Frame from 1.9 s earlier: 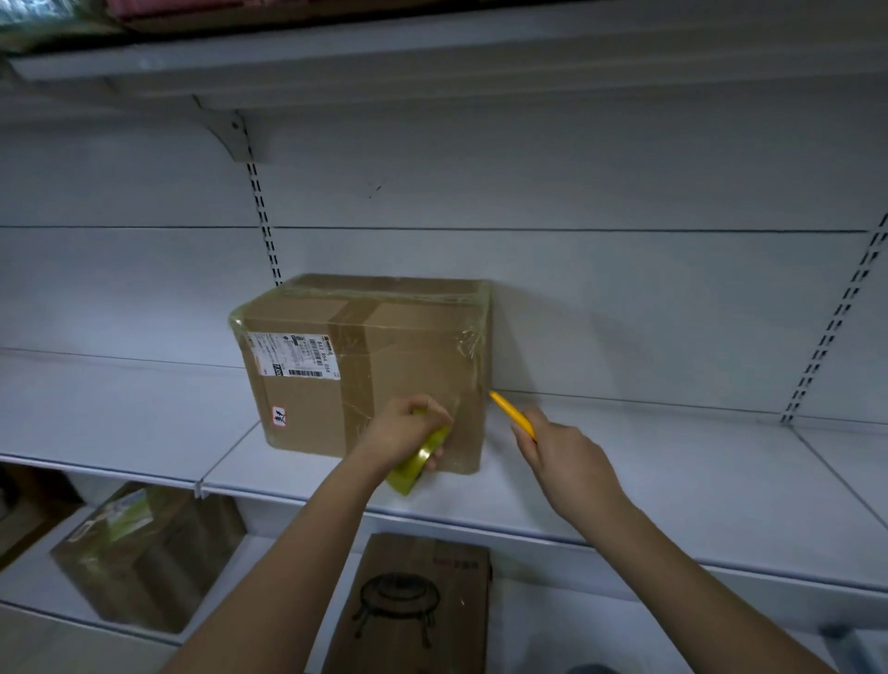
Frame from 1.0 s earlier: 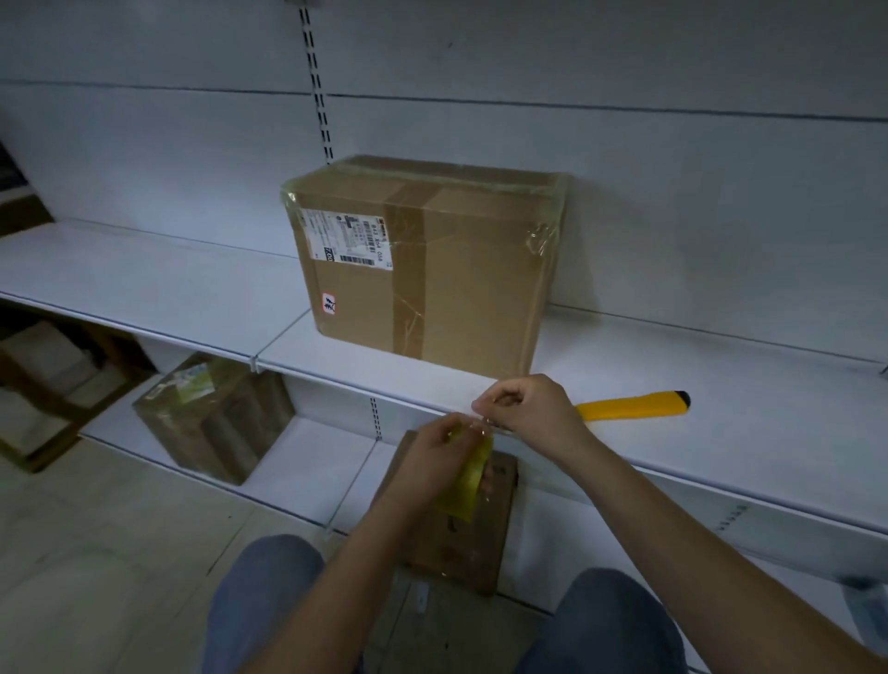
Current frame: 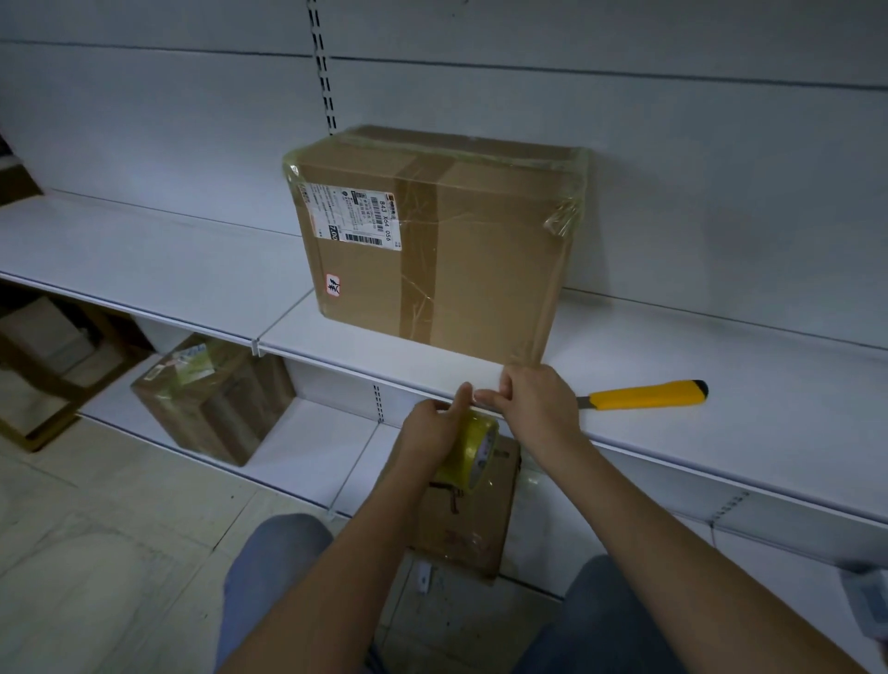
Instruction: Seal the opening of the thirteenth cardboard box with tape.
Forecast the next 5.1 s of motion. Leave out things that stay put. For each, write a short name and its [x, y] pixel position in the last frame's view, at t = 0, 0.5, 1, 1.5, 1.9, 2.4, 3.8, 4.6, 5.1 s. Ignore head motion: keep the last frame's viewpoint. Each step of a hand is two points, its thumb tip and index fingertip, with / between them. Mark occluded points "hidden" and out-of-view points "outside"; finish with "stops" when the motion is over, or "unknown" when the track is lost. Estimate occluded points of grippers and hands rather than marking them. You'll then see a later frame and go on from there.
brown cardboard box with white labels: [436, 245] [443, 247] [440, 245] [393, 259] [346, 278] [302, 273] stops
yellowish roll of clear tape: [470, 450] [473, 450] [473, 450] [473, 450] [473, 450] [473, 450] [477, 449] [426, 456] [271, 393]
left hand: [468, 383]/[456, 415] [479, 176]/[480, 176] [402, 158]/[403, 161] [197, 141]/[239, 208] [336, 269]/[364, 261] [263, 258]/[237, 211] [489, 395]/[463, 411] [457, 389]/[458, 405] [345, 313]/[341, 271]
right hand: [472, 388]/[506, 398] [579, 207]/[582, 165] [554, 227]/[553, 191] [551, 182]/[555, 162] [336, 127]/[434, 131] [328, 215]/[348, 192] [513, 384]/[480, 369] [447, 369]/[448, 372] [354, 279]/[375, 296]

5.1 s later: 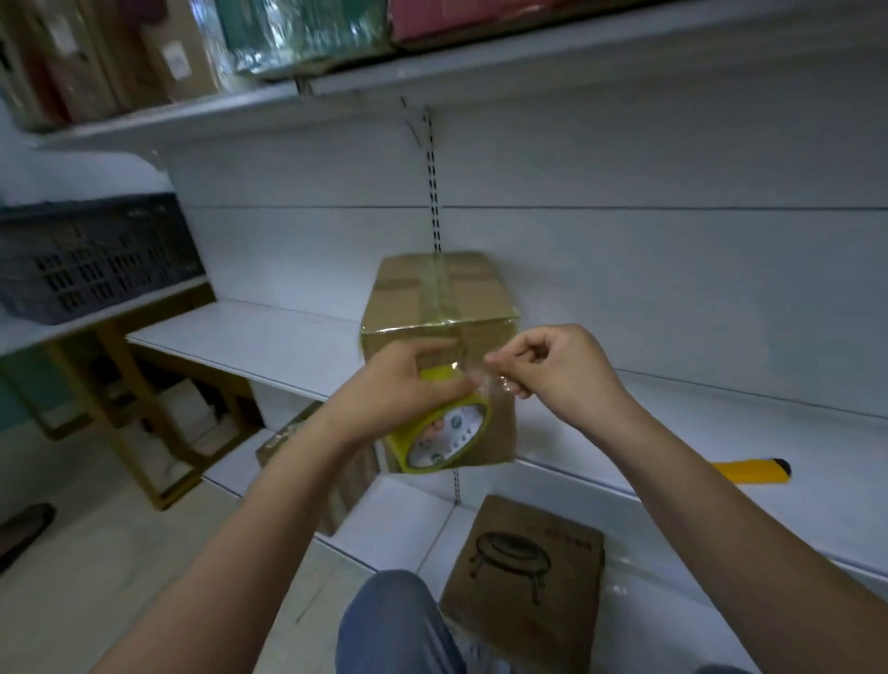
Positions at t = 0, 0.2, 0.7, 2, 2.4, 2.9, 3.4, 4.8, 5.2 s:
brown cardboard box with white labels: [440, 341] [440, 341] [440, 341] [478, 351] [478, 351] [486, 352] [496, 340] [497, 326] [486, 328]
yellowish roll of clear tape: [438, 424] [393, 356] [298, 332] [416, 339] [419, 343] [444, 352] [532, 364] [541, 334] [538, 349]
yellow utility knife: [749, 472] [749, 472] [749, 472] [749, 472] [749, 472] [749, 472] [749, 472] [597, 257] [614, 290]
left hand: [480, 377]/[473, 352] [439, 347]/[435, 295] [347, 350]/[333, 302] [451, 355]/[459, 303] [457, 356]/[461, 303] [487, 366]/[474, 308] [546, 379]/[527, 333] [554, 331]/[543, 328] [553, 331]/[554, 341]
right hand: [481, 357]/[496, 368] [475, 301]/[485, 319] [550, 291]/[554, 311] [559, 302]/[552, 284] [554, 305]/[536, 275] [474, 340]/[457, 320] [558, 316]/[544, 297] [581, 283]/[592, 281] [605, 307]/[612, 323]

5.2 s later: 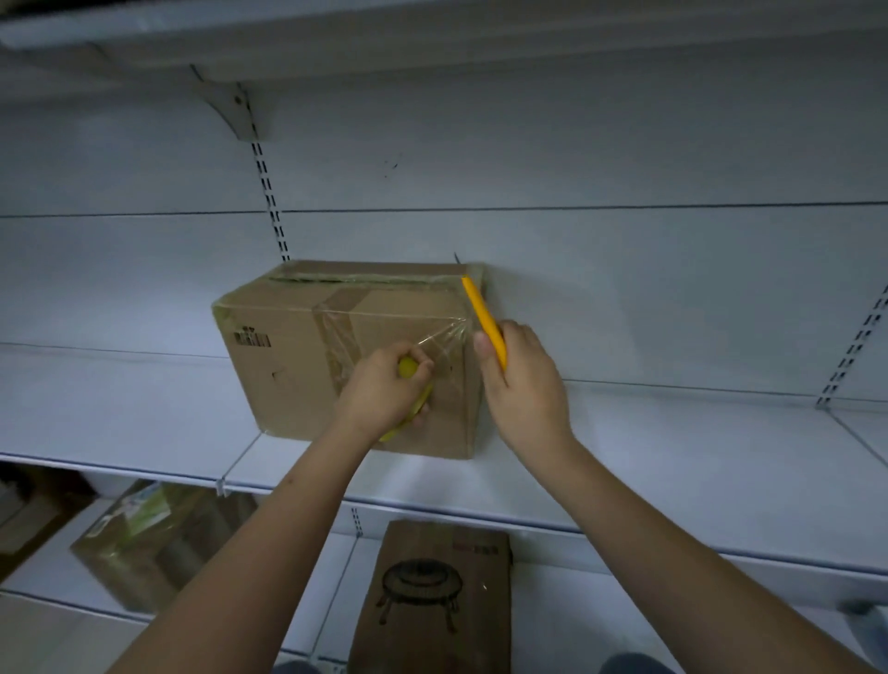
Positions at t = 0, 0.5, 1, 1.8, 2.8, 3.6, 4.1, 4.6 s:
brown cardboard box with white labels: [355, 356] [355, 356] [355, 356] [355, 356] [355, 356] [349, 357] [337, 362] [334, 352]
yellowish roll of clear tape: [408, 391] [396, 399] [420, 491] [440, 555] [439, 566] stops
yellow utility knife: [484, 317] [482, 403] [550, 455] [538, 450] stops
left hand: [427, 360]/[429, 371] [414, 370]/[420, 381] [439, 440]/[444, 454] [444, 519]/[397, 478] [417, 465]/[381, 456] [332, 300]/[345, 306] [228, 313]/[163, 314] [205, 317]/[197, 318]
right hand: [478, 332]/[488, 345] [484, 415]/[495, 423] [552, 458]/[562, 434] [452, 499]/[447, 502] [477, 441]/[485, 425] [444, 336]/[434, 321] [437, 293]/[467, 259] [422, 274]/[437, 257]

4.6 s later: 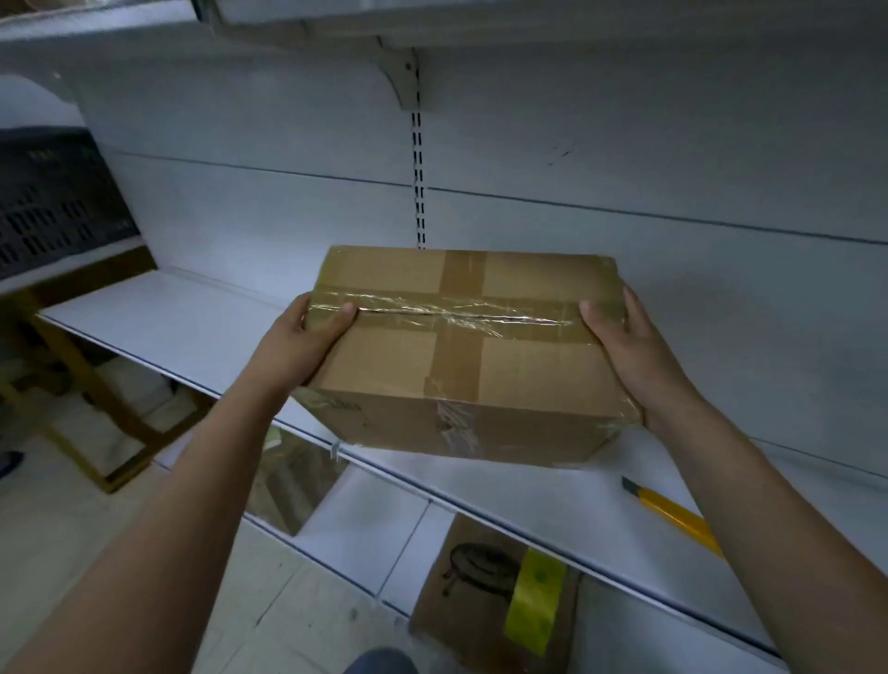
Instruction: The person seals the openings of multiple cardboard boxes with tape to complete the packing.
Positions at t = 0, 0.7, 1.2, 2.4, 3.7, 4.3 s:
brown cardboard box with white labels: [463, 354] [452, 393] hidden hidden hidden hidden
left hand: [352, 304]/[343, 301] [234, 292]/[235, 278] unknown
right hand: [586, 297]/[600, 274] [850, 288]/outside unknown

